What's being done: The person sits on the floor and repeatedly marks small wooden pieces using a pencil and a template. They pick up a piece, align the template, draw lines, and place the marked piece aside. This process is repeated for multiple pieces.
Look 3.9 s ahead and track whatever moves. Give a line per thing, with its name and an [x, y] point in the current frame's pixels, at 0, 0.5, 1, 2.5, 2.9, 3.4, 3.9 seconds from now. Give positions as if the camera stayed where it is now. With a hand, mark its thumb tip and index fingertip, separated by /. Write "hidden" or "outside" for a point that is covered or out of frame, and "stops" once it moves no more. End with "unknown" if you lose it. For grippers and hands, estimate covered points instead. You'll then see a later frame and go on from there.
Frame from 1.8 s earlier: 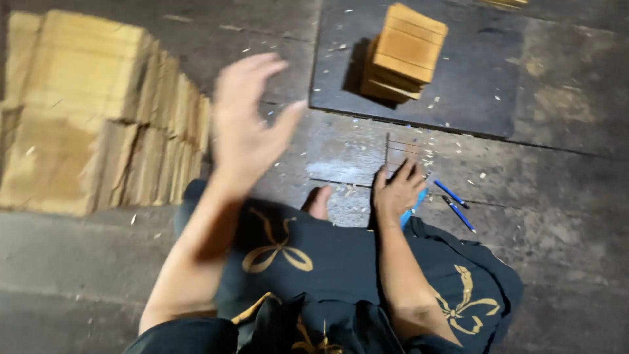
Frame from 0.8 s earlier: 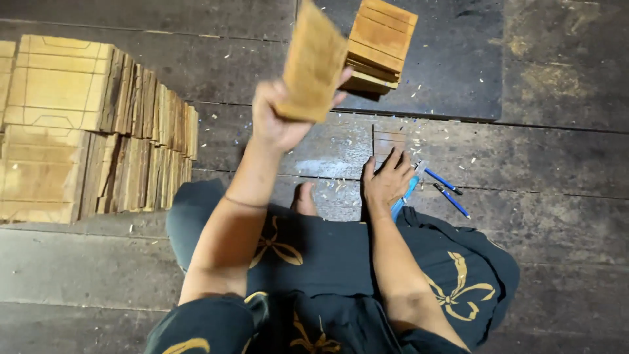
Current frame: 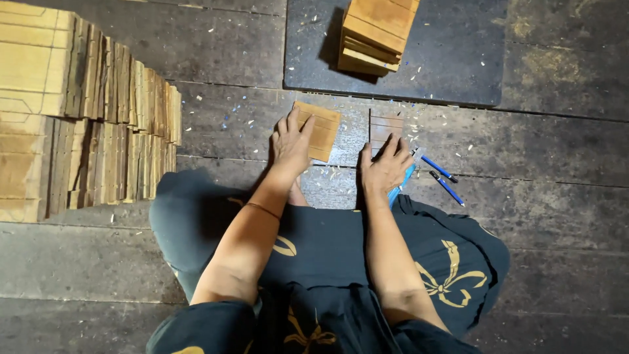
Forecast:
brown lined template: [386, 131] [366, 129] [321, 119] stops
small orange wooden piece: [316, 131] [321, 118] [316, 116] [321, 118] stops
blue pencil: hidden hidden hidden hidden hidden [352, 112] [351, 154]
left hand: [310, 164]/[312, 117] [323, 150]/[316, 112] [303, 149]/[297, 118] [317, 141]/[309, 109] [319, 138]/[315, 105] stops
right hand: [368, 147]/[394, 135] [347, 145]/[386, 134] [312, 141]/[336, 128] [326, 144]/[338, 135] [369, 139]/[367, 140] [349, 107]/[351, 105] [339, 147]/[340, 148]

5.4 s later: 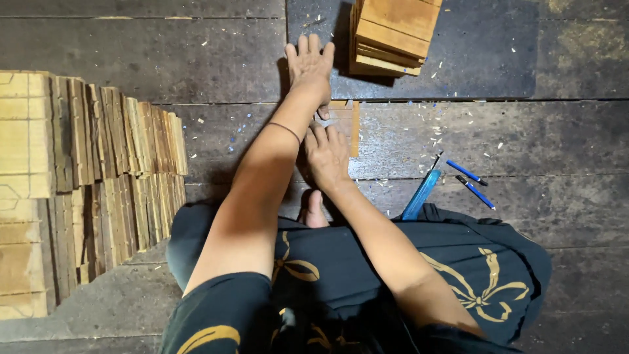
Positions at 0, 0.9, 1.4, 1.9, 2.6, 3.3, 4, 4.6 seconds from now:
blue pencil: hidden hidden [360, 117] [337, 102] [341, 137] [346, 177] [343, 168] [341, 161]
left hand: [319, 110]/[328, 52] [319, 108]/[334, 48] [322, 132]/[325, 126] [319, 147]/[325, 125] [319, 141]/[323, 133] [319, 146]/[327, 129] [320, 145]/[325, 128] [321, 141]/[326, 129]
right hand: [312, 139]/[309, 130] [322, 185]/[323, 180] [351, 112]/[356, 106] [324, 100]/[326, 95] [337, 98]/[343, 94] [339, 171]/[338, 170] [318, 181]/[314, 178] [341, 165]/[341, 165]

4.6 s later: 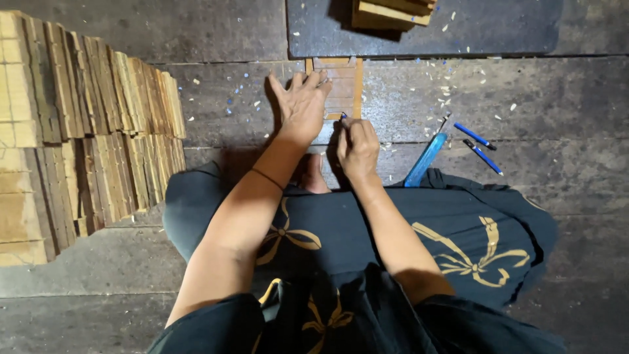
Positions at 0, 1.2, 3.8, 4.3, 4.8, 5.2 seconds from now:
brown lined template: [336, 89] [338, 94] [332, 86] [333, 89] [334, 88] [394, 105]
blue pencil: [345, 122] hidden hidden hidden hidden [416, 179]
left hand: [324, 102]/[330, 90] [327, 130]/[318, 104] [333, 122]/[322, 97] [335, 120]/[326, 98] [360, 113]/[324, 75] [382, 114]/[359, 77]
right hand: [345, 127]/[344, 126] [407, 180]/[403, 166] unknown

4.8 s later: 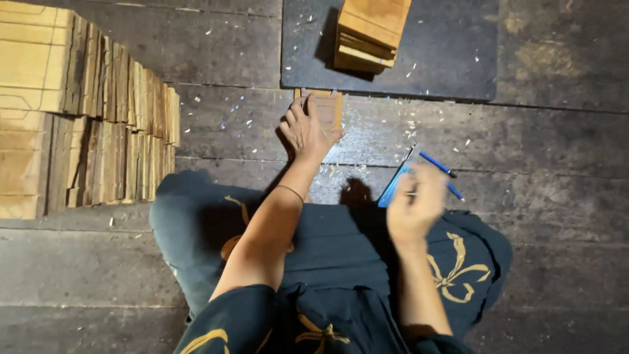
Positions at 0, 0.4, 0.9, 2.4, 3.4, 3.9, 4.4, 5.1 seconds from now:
brown lined template: [320, 112] [371, 130] [372, 132] [372, 132] [372, 132] [373, 129] [334, 121] [316, 118]
small orange wooden piece: [318, 113] [318, 113] [283, 113] [205, 122] stops
small orange wooden piece: [374, 16] [374, 16] [374, 16] [374, 16] [310, 124] [318, 116] stops
blue pencil: hidden [387, 185] [381, 178] [379, 169] [381, 169] hidden hidden hidden
left hand: [341, 132]/[312, 97] [360, 135]/[341, 101] [304, 128]/[268, 89] [387, 32]/outside [321, 145]/[305, 108] [314, 144]/[308, 109] [302, 131]/[297, 102] [305, 142]/[300, 110]
right hand: [411, 177]/[413, 167] [380, 170]/[382, 164] [372, 170]/[375, 164] [373, 166]/[375, 159] [373, 163]/[380, 159] [350, 139]/[383, 130] [321, 138]/[353, 112] [321, 141]/[333, 129]

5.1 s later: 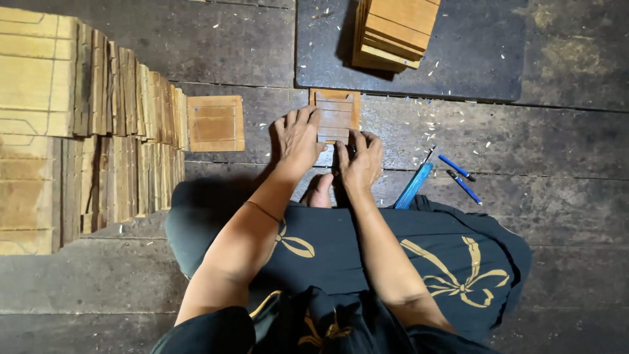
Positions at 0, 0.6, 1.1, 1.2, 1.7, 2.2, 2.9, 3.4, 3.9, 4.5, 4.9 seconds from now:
blue pencil: hidden [356, 144] [372, 122] [369, 116] [369, 127] [371, 119] [470, 170] [562, 218] [514, 206] stops
left hand: [323, 147]/[318, 113] [324, 143]/[319, 109] [331, 139]/[332, 113] [331, 139]/[332, 113] [329, 137]/[332, 113] [329, 137]/[332, 113] [328, 138]/[333, 116] [325, 136]/[329, 113] [327, 136]/[330, 112] [329, 137]/[332, 112] [332, 138]/[334, 114]
right hand: [338, 144]/[351, 132] [347, 139]/[355, 132] [374, 114]/[374, 116] [364, 110]/[368, 107] [358, 121]/[358, 122] [366, 117]/[366, 112] [383, 186]/[382, 181] [541, 221]/[547, 196] [498, 211]/[509, 184] [503, 208]/[508, 181] [502, 205]/[507, 181]

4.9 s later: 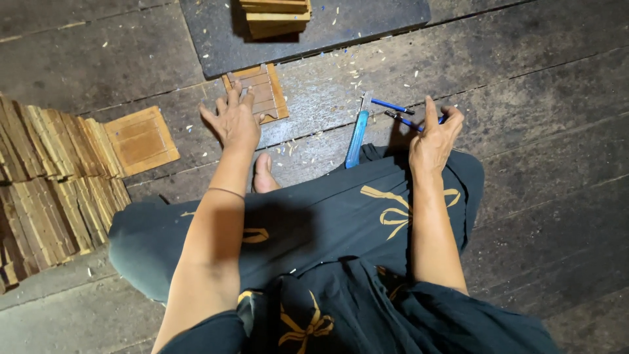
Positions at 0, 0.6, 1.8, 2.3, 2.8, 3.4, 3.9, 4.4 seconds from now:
blue pencil: [438, 121] [437, 121] [437, 120] [437, 120] [435, 119] [434, 119] [420, 122] [274, 121]
left hand: [258, 116]/[250, 92] [258, 116]/[251, 91] [257, 117]/[251, 92] [259, 117]/[252, 92] [260, 117]/[252, 92] [260, 117]/[252, 92] [260, 115]/[253, 92] [249, 89]/[234, 85]
right hand: [432, 126]/[427, 100] [431, 128]/[426, 101] [431, 127]/[426, 101] [430, 128]/[425, 101] [431, 128]/[426, 101] [429, 125]/[425, 101] [424, 126]/[421, 106] [289, 137]/[272, 121]

